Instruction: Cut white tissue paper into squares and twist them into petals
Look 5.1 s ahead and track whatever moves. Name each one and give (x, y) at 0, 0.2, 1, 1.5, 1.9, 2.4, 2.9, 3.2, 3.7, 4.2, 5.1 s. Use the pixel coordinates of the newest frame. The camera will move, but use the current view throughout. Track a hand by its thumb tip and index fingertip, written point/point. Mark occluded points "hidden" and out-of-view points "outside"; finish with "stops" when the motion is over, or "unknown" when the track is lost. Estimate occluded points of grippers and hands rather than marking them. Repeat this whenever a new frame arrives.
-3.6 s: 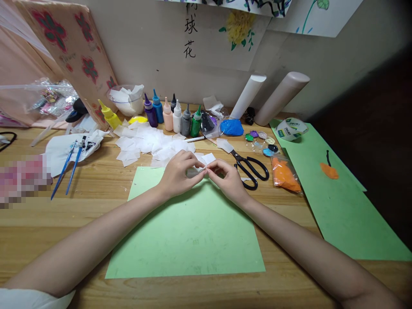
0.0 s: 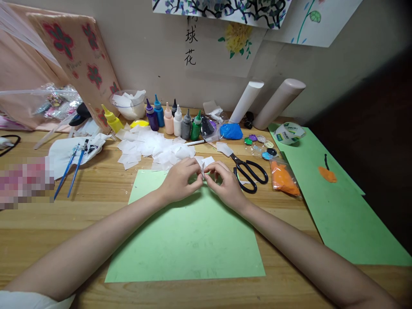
left hand: (201, 176)/(200, 179) (201, 177)/(200, 181) (193, 165)/(189, 173) (201, 173)/(198, 174) (204, 175)/(199, 176) (202, 174)/(198, 177) (202, 174)/(198, 177) (202, 174)/(199, 177) (202, 174)/(201, 171) (203, 176)/(206, 174) (203, 174)/(206, 170)
right hand: (207, 176)/(205, 175) (205, 179)/(204, 177) (212, 169)/(208, 166) (207, 171)/(208, 178) (207, 171)/(206, 181) (205, 175)/(203, 179) (206, 176)/(202, 178) (206, 176)/(203, 179) (206, 175)/(204, 179) (206, 174)/(205, 179) (207, 176)/(202, 182)

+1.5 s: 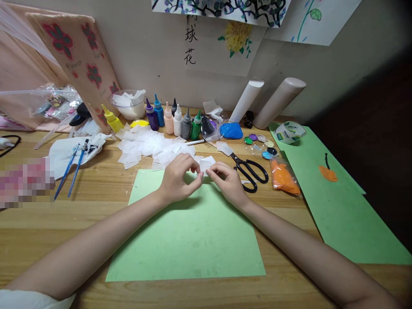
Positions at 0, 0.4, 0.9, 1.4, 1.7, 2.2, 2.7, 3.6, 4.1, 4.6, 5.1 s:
left hand: (201, 172)/(198, 174) (204, 175)/(200, 176) (202, 174)/(198, 177) (202, 174)/(199, 176) (202, 174)/(199, 177) (202, 174)/(202, 171) (203, 176)/(206, 173) (203, 173)/(206, 169) (204, 174)/(207, 170) (205, 175)/(206, 174) (205, 175)/(205, 175)
right hand: (207, 171)/(208, 178) (208, 170)/(206, 180) (206, 175)/(203, 178) (206, 176)/(203, 178) (206, 175)/(203, 178) (206, 174)/(204, 178) (207, 174)/(205, 178) (207, 176)/(203, 182) (209, 175)/(207, 184) (208, 176)/(205, 184) (208, 177)/(209, 187)

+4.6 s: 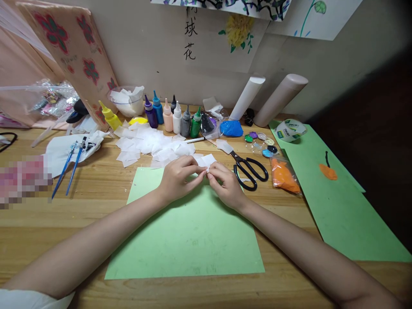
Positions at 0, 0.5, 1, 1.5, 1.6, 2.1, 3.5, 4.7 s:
left hand: (204, 173)/(205, 172) (204, 174)/(205, 173) (204, 174)/(205, 173) (204, 175)/(206, 172) (205, 176)/(207, 171) (190, 158)/(191, 161) (200, 166)/(199, 170) (200, 168)/(198, 176)
right hand: (208, 174)/(205, 182) (208, 175)/(209, 185) (208, 175)/(209, 185) (208, 175)/(207, 184) (208, 175)/(206, 182) (208, 175)/(208, 184) (213, 166)/(212, 168) (212, 169)/(212, 171)

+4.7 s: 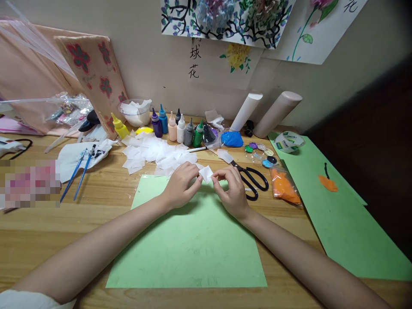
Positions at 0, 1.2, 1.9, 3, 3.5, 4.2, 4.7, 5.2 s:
left hand: (202, 177)/(200, 184) (200, 175)/(196, 173) (204, 180)/(200, 183) (203, 172)/(201, 173) (204, 173)/(208, 165) (205, 179)/(205, 178) (206, 180)/(205, 181) (205, 180)/(205, 181)
right hand: (215, 178)/(214, 180) (210, 176)/(210, 183) (209, 178)/(209, 190) (209, 178)/(207, 182) (208, 182)/(212, 189) (210, 176)/(209, 183) (208, 178)/(207, 184) (206, 182)/(208, 184)

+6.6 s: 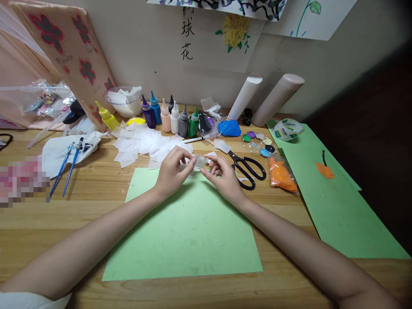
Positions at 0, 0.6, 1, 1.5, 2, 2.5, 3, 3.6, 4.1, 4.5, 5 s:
left hand: (195, 160)/(193, 162) (180, 151)/(178, 150) (201, 170)/(200, 166) (201, 171)/(201, 169) (200, 171)/(201, 170) (201, 173)/(204, 168) (182, 152)/(182, 156) (185, 155)/(184, 151) (203, 172)/(201, 168) stops
right hand: (202, 170)/(204, 160) (205, 168)/(207, 173) (205, 168)/(204, 176) (207, 167)/(206, 181) (203, 173)/(201, 180) (203, 170)/(202, 173) (205, 171)/(203, 174) (207, 167)/(206, 171) (204, 170)/(201, 172) stops

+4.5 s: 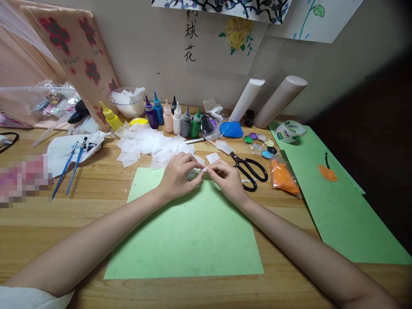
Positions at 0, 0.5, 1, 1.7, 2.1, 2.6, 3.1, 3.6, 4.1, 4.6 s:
layered white tissue square: (203, 170) (203, 170) (203, 169) (197, 164) hidden hidden hidden hidden hidden hidden
small white tissue square stack: (212, 158) (212, 158) (212, 158) (214, 156) (199, 164) (200, 169) (203, 167) (201, 169) (202, 170) (200, 164)
left hand: (203, 173)/(204, 169) (202, 172)/(204, 170) (186, 154)/(187, 158) (180, 158)/(183, 148) (200, 166)/(203, 159) (197, 161)/(196, 165) (203, 169)/(202, 168) (201, 171)/(197, 174) (201, 171)/(199, 174) (194, 161)/(194, 165)
right hand: (207, 170)/(204, 173) (206, 171)/(204, 173) (207, 173)/(211, 178) (208, 174)/(211, 161) (209, 172)/(202, 166) (202, 174)/(202, 179) (206, 169)/(203, 174) (204, 173)/(201, 174) (204, 174)/(202, 175) (205, 173)/(204, 176)

